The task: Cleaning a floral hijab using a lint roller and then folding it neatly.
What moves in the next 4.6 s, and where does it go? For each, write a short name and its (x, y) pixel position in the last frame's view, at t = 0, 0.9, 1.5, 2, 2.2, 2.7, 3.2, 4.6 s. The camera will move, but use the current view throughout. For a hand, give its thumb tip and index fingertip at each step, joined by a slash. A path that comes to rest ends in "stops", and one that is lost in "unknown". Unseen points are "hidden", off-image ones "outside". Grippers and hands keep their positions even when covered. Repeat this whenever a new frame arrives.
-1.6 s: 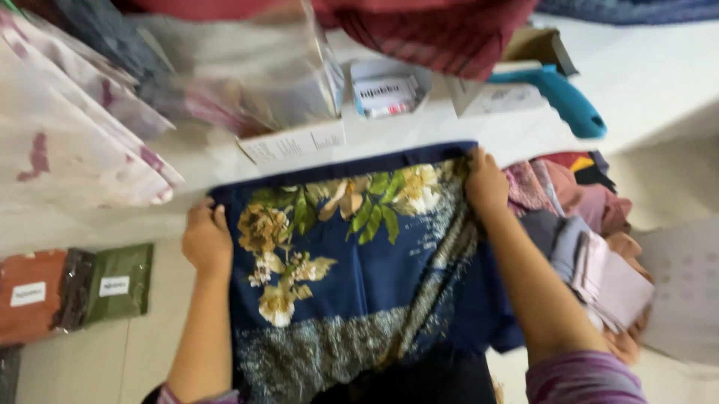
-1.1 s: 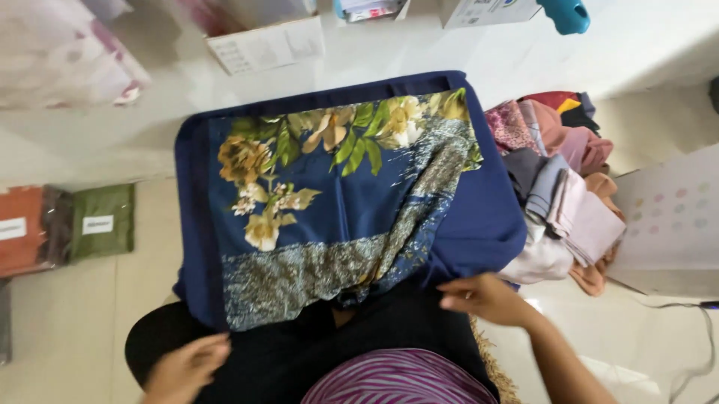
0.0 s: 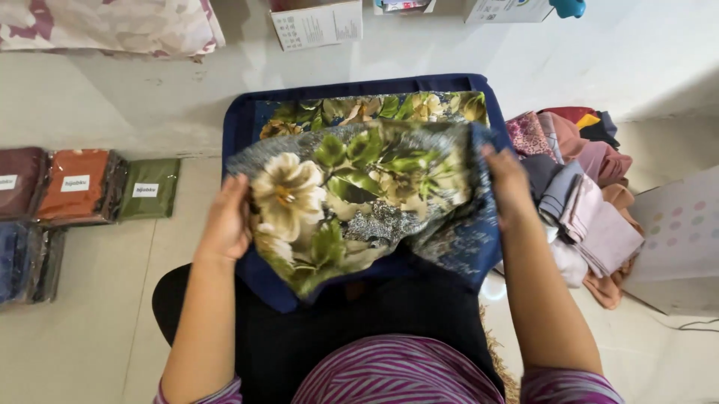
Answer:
navy floral hijab: (362, 185) (373, 218) (373, 223) (379, 219) (371, 214) stops
teal-handled lint roller: (565, 6) (565, 6) (565, 6) (565, 6) (565, 6) (565, 6) (565, 6) (326, 224)
left hand: (238, 177)/(246, 166) (239, 329)/(243, 316) (222, 347)/(229, 336) (246, 333)/(254, 331) (243, 304)/(246, 303) (315, 209)/(301, 184) (316, 185)/(306, 162) (242, 207)/(241, 187)
right hand: (495, 153)/(492, 146) (517, 302)/(531, 307) (537, 315)/(531, 309) (533, 308)/(551, 318) (531, 266)/(527, 264) (445, 194)/(453, 168) (410, 173)/(413, 147) (331, 216)/(353, 218)

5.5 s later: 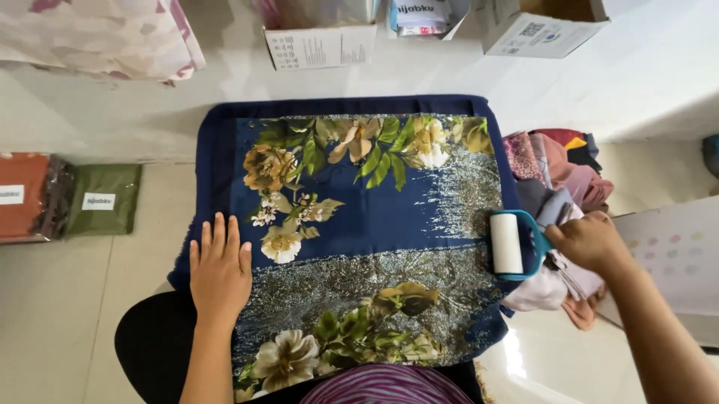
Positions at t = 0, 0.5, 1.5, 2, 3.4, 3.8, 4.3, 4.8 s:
teal-handled lint roller: (528, 244) (302, 206) (371, 166) (449, 160) (510, 214) (376, 241) (408, 253) (537, 257)
left hand: (247, 246)/(230, 221) (252, 208)/(241, 180) (275, 178)/(261, 150) (274, 171)/(262, 144) (272, 169)/(259, 144) (276, 168)/(265, 137) (273, 262)/(262, 230) (269, 259)/(256, 228)
right hand: (551, 226)/(563, 251) (311, 178)/(344, 199) (385, 156)/(392, 165) (468, 148)/(472, 177) (532, 207)/(535, 230) (405, 225)/(407, 228) (422, 249)/(425, 254) (561, 241)/(570, 257)

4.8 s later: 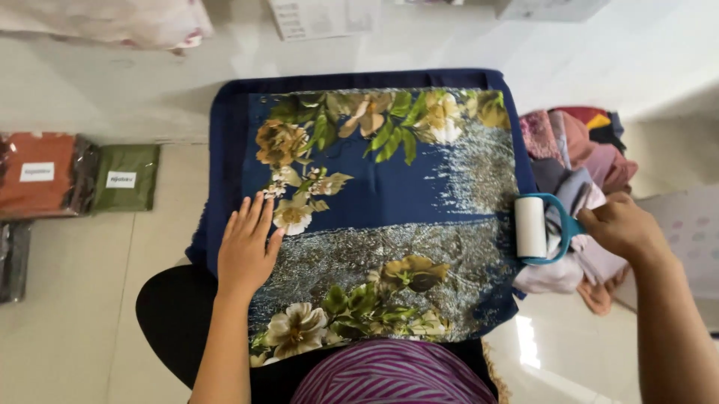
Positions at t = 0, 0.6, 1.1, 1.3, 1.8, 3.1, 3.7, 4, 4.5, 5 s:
teal-handled lint roller: (553, 228) (349, 178) (416, 227) (378, 194) (345, 171) (479, 211) (479, 196) (504, 215) (470, 100) (518, 201)
left hand: (279, 229)/(266, 199) (273, 215)/(257, 188) (273, 210)/(256, 184) (269, 210)/(249, 187) (267, 211)/(249, 188) (269, 212)/(251, 184) (269, 216)/(250, 188) (266, 219)/(250, 189) (263, 224)/(247, 195) (257, 224)/(242, 196)
right hand: (578, 211)/(588, 229) (364, 190)/(359, 173) (436, 242)/(426, 221) (401, 210)/(399, 190) (370, 187)/(364, 165) (488, 232)/(494, 213) (485, 212)/(490, 192) (509, 238)/(514, 218) (474, 111)/(478, 99) (519, 222)/(530, 204)

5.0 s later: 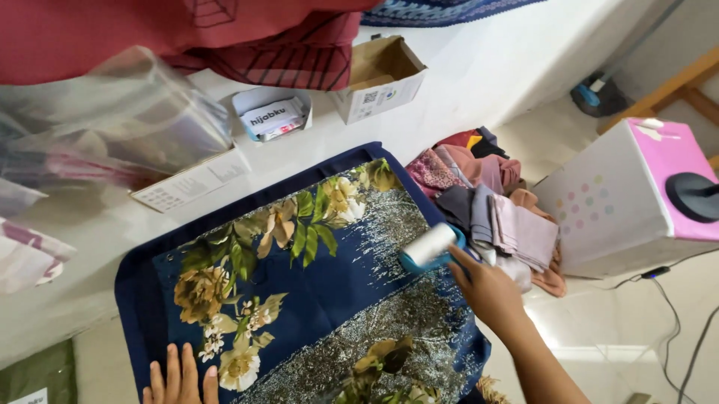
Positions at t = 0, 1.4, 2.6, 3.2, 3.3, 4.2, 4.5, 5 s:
navy floral hijab: (315, 309) (315, 309) (333, 313) (324, 325) (304, 314) (298, 291) (291, 288) (295, 283)
teal-handled lint roller: (439, 251) (399, 91) hidden (407, 83) stops
left hand: (214, 371)/(188, 349) (211, 375)/(181, 354) outside outside (29, 392)/(34, 385) (133, 289)/(119, 297) (122, 329)/(92, 332) outside
right hand: (450, 268)/(452, 246) (409, 76)/(398, 81) (477, 301)/(470, 299) (477, 201)/(474, 202) (454, 160)/(452, 164) (375, 165)/(382, 166) (393, 175)/(406, 167) (436, 274)/(446, 260)

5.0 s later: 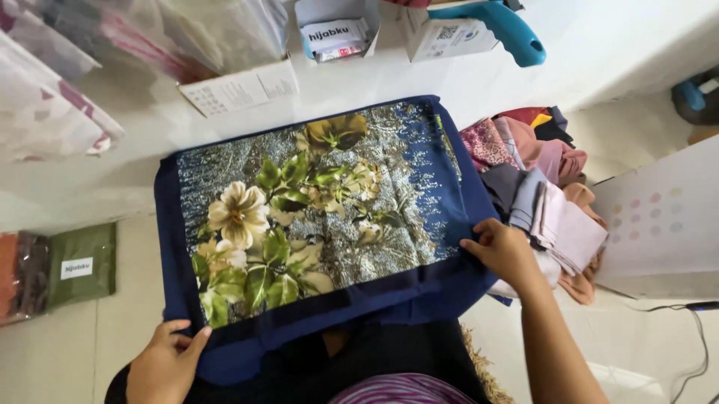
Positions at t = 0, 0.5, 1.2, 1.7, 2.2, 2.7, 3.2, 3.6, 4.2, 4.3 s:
teal-handled lint roller: (497, 20) (497, 20) (497, 20) (497, 20) (497, 20) (497, 20) (497, 20) (497, 20) (484, 24) (467, 22)
left hand: (210, 334)/(181, 331) (193, 340)/(186, 347) (187, 330)/(155, 313) (279, 258)/(265, 235) (268, 263)/(242, 237) (234, 297)/(210, 269) (280, 186)/(269, 160) (227, 201)/(195, 182) stops
right hand: (464, 245)/(478, 234) (465, 240)/(472, 241) (452, 233)/(476, 209) (361, 237)/(359, 204) (377, 231)/(392, 205) (437, 228)/(445, 194) (302, 188)/(287, 161) (396, 144)/(400, 124) (467, 4)/outside (450, 17)/outside

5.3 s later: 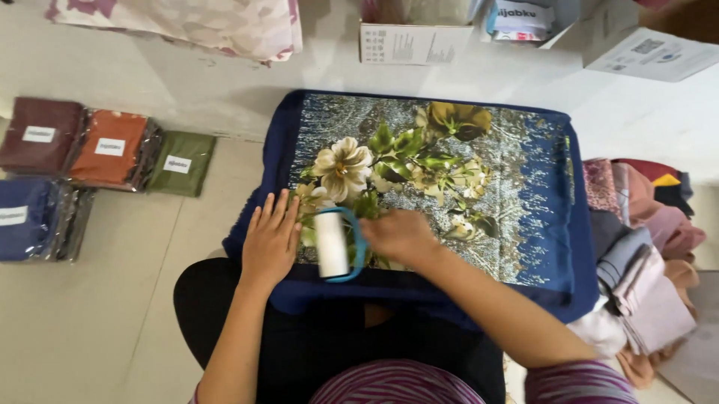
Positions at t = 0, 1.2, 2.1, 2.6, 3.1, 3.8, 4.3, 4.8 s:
teal-handled lint roller: (351, 242) (385, 192) (389, 176) (594, 218) (402, 156) (547, 166) (565, 182) (552, 256)
left hand: (299, 224)/(299, 197) (303, 224)/(295, 196) (347, 161)/(344, 136) (343, 166)/(337, 138) (333, 158)/(327, 132) (330, 155)/(325, 128) (326, 157)/(322, 129) (330, 152)/(325, 123)
right hand: (360, 229)/(387, 247) (382, 171)/(416, 202) (404, 152)/(424, 192) (613, 200)/(621, 236) (415, 136)/(429, 169) (563, 160)/(563, 180) (585, 183)/(588, 193) (548, 280)/(559, 262)

